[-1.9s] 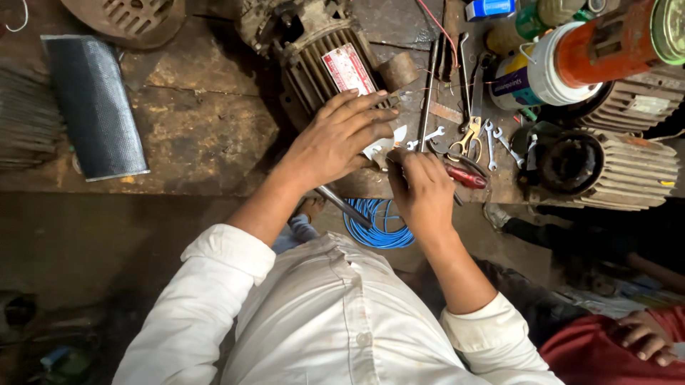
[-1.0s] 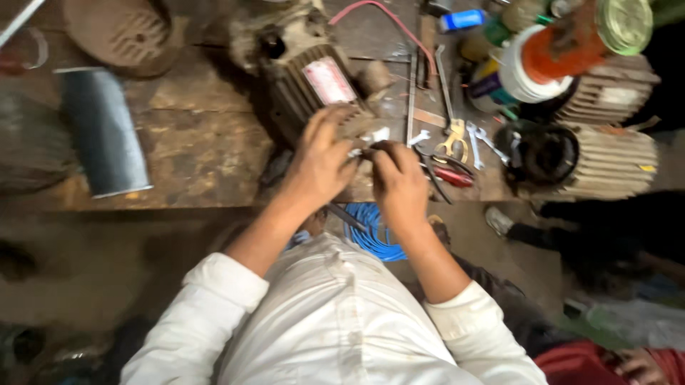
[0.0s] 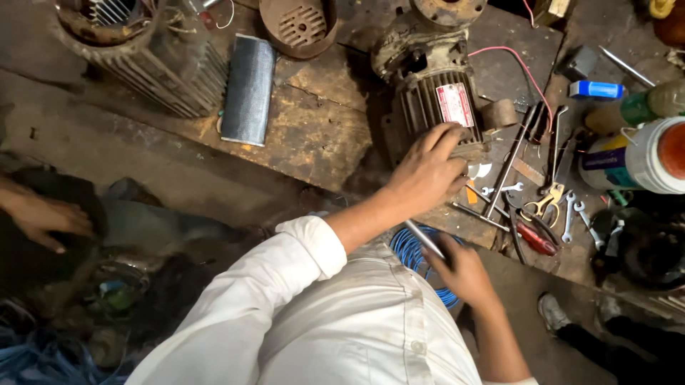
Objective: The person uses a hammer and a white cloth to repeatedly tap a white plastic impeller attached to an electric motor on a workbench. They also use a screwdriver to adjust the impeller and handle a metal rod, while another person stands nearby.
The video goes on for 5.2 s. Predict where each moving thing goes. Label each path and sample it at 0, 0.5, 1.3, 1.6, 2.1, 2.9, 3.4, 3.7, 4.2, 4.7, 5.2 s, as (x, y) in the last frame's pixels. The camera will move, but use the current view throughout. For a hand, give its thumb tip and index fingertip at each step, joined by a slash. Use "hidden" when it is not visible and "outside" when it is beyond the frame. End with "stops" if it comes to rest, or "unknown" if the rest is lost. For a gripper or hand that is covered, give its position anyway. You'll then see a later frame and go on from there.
metal hammer: (415, 231) (591, 233) (515, 219) (515, 207) (521, 198) (530, 205) (528, 214) (505, 206) (522, 209) (452, 260) (526, 295)
white plastic impeller: (478, 171) (476, 176) (468, 181) (467, 181) (462, 182) (462, 183) (469, 181) (459, 184) (462, 182) (462, 183) (444, 176)
left hand: (459, 184)/(453, 170) (455, 188)/(449, 181) (462, 190)/(455, 182) (459, 201)/(451, 187) (443, 186)/(444, 174) (448, 194)/(443, 177) (445, 186)/(456, 173) (442, 184)/(450, 177) (443, 187)/(448, 174) (439, 187)/(446, 176) (459, 252)/(465, 246)
right hand: (429, 256)/(437, 242) (534, 295)/(556, 269) (515, 274)/(528, 240) (521, 270)/(534, 236) (529, 263)/(539, 227) (537, 268)/(545, 230) (545, 291)/(550, 252) (527, 274)/(531, 234) (538, 281)/(546, 238) (485, 299)/(483, 266) (504, 330)/(517, 316)

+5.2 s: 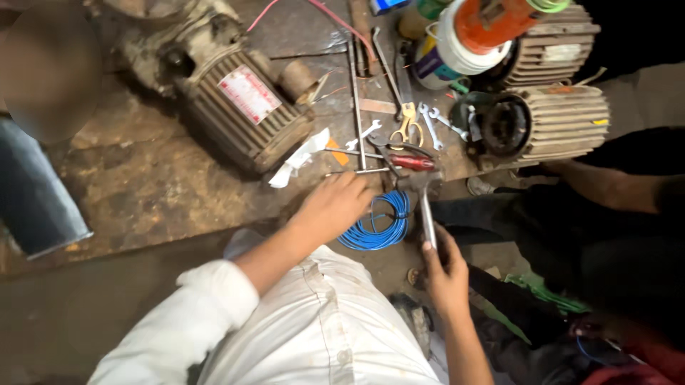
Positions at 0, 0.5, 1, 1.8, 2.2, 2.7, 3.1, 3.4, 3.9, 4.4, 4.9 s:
metal hammer: (425, 210) (416, 257) (407, 274) (415, 278) (439, 263) (453, 182) (422, 184) (415, 171) (345, 153) (389, 130) (372, 131)
red-handled screwdriver: (396, 159) (396, 159) (396, 159) (396, 159) (422, 156) (393, 247) (373, 240) (371, 235) (373, 232) (377, 251) (378, 253)
metal T-handle rod wrench: (359, 128) (379, 106) (368, 105) (344, 99) (345, 106) stops
left hand: (358, 205)/(360, 196) (372, 154)/(379, 143) (358, 143)/(363, 134) (372, 153)/(372, 139) (419, 184)/(417, 150) (428, 254)/(404, 248) (380, 247)/(380, 233) (380, 239)/(379, 229) (375, 236)/(375, 225) (394, 244)/(377, 240) (394, 245)/(376, 242)
right hand: (426, 246)/(431, 227) (412, 296)/(422, 279) (401, 315)/(411, 297) (411, 318)/(422, 305) (437, 294)/(447, 281) (450, 217)/(445, 205) (426, 221)/(424, 201) (420, 207)/(421, 186) (372, 182)/(359, 147) (410, 169)/(411, 136) (399, 171)/(397, 134)

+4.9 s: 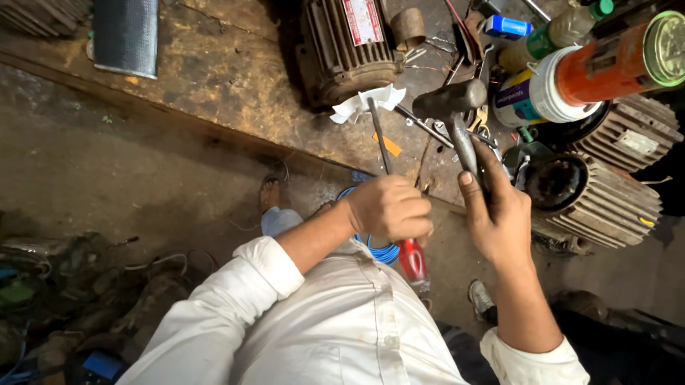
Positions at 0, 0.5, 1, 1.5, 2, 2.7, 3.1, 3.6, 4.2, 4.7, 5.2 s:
metal hammer: (458, 128) (442, 123) (442, 115) (483, 75) (459, 113) (453, 117) (417, 123) (383, 132) (473, 185) (469, 188) (457, 142)
red-handled screwdriver: (407, 237) (404, 234) (406, 235) (403, 235) (406, 252) (397, 233) (402, 231) (414, 232) (409, 215) (402, 221) (406, 225)
left hand: (422, 240)/(409, 227) (423, 238)/(411, 223) (423, 237)/(411, 222) (424, 236)/(411, 223) (425, 254)/(413, 239) (424, 229)/(405, 221) (425, 232)/(409, 221) (428, 233)/(416, 221) (426, 221)/(422, 203) (428, 228)/(407, 211) (431, 228)/(411, 214)
right hand: (464, 175)/(478, 142) (450, 168)/(463, 130) (451, 162)/(462, 126) (481, 131)/(500, 92) (468, 162)/(481, 124) (463, 164)/(476, 129) (432, 159)/(437, 118) (442, 163)/(406, 120) (471, 220)/(480, 203) (464, 224)/(475, 207) (458, 183)/(473, 150)

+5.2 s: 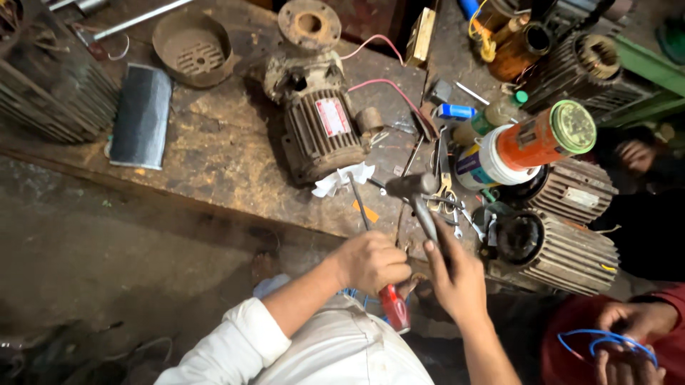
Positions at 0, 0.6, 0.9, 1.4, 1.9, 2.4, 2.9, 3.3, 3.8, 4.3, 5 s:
metal hammer: (422, 209) (413, 166) (383, 189) (419, 174) (411, 170) (406, 192) (414, 268) (466, 324) (356, 242) (344, 229) (340, 230)
red-handled screwdriver: (386, 287) (392, 289) (389, 287) (393, 281) (397, 283) (392, 282) (325, 170) (346, 167) (355, 166) (355, 175) (352, 176)
left hand: (409, 287)/(390, 275) (404, 289)/(394, 279) (400, 285)/(389, 277) (409, 286)/(395, 272) (414, 287)/(400, 273) (411, 288)/(400, 276) (327, 175)/(346, 150) (342, 165)/(354, 160) (352, 171)/(370, 169) (354, 171)/(366, 169) (351, 171)/(362, 169)
right hand: (427, 244)/(436, 215) (429, 205)/(434, 175) (400, 220)/(402, 187) (427, 210)/(434, 181) (424, 206)/(430, 173) (423, 226)/(427, 198) (409, 297)/(411, 286) (449, 325)/(433, 319) (342, 249)/(331, 249) (343, 244)/(334, 240) (346, 248)/(336, 244)

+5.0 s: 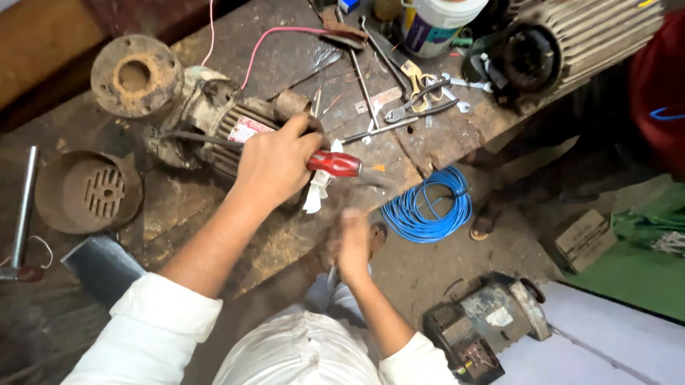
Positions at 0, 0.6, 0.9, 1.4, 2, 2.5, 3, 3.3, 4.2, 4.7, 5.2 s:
metal hammer: (351, 203) (437, 210) (442, 206) (443, 172) (431, 167) (461, 166) (461, 133) (522, 81) (497, 101) (546, 152) (504, 197)
red-handled screwdriver: (312, 160) (321, 154) (293, 197) (291, 227) (289, 274) (342, 270) (404, 229) (403, 238) (362, 210) (330, 192) (333, 188)
left hand: (307, 158)/(314, 145) (315, 152)/(321, 139) (288, 204)/(289, 168) (281, 235)/(289, 204) (286, 291)/(280, 260) (359, 283)/(357, 266) (375, 204)/(399, 212) (366, 208)/(388, 213) (344, 196)/(364, 208) (329, 181)/(351, 200) (338, 180)/(362, 201)
right hand: (370, 213)/(358, 217) (437, 223)/(421, 226) (442, 225)/(434, 229) (445, 193)/(449, 172) (440, 190)/(436, 175) (470, 193)/(460, 188) (483, 155)/(468, 141) (534, 105)/(502, 112) (498, 135)/(487, 111) (555, 180)/(548, 146) (534, 228)/(514, 195)

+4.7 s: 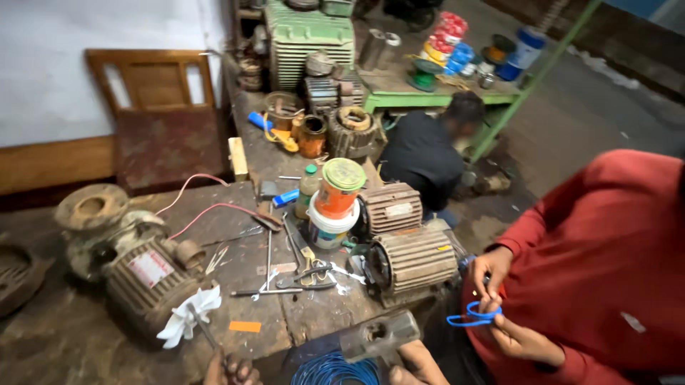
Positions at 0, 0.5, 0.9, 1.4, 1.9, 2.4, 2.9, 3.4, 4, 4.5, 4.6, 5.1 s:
metal hammer: (385, 344) (335, 373) outside (337, 381) (311, 373) (351, 323) (334, 316) (287, 302) (277, 293) (262, 299) (251, 303) (233, 301)
red-handled screwdriver: (217, 349) (219, 343) (221, 341) (214, 336) (207, 332) (259, 384) (266, 374) (264, 373) (265, 368) (269, 372) (269, 373) (281, 378)
left hand: (221, 337)/(234, 361) (229, 337)/(240, 363) (236, 331)/(245, 355) unknown
right hand: (391, 372)/(387, 339) outside/(347, 375) outside outside/(322, 371) outside/(316, 367) (358, 350)/(352, 344) (343, 338)/(334, 340) (304, 326)/(300, 302) (293, 317)/(291, 293) (276, 320)/(272, 296) (267, 321)/(263, 298) (251, 300)/(247, 276)

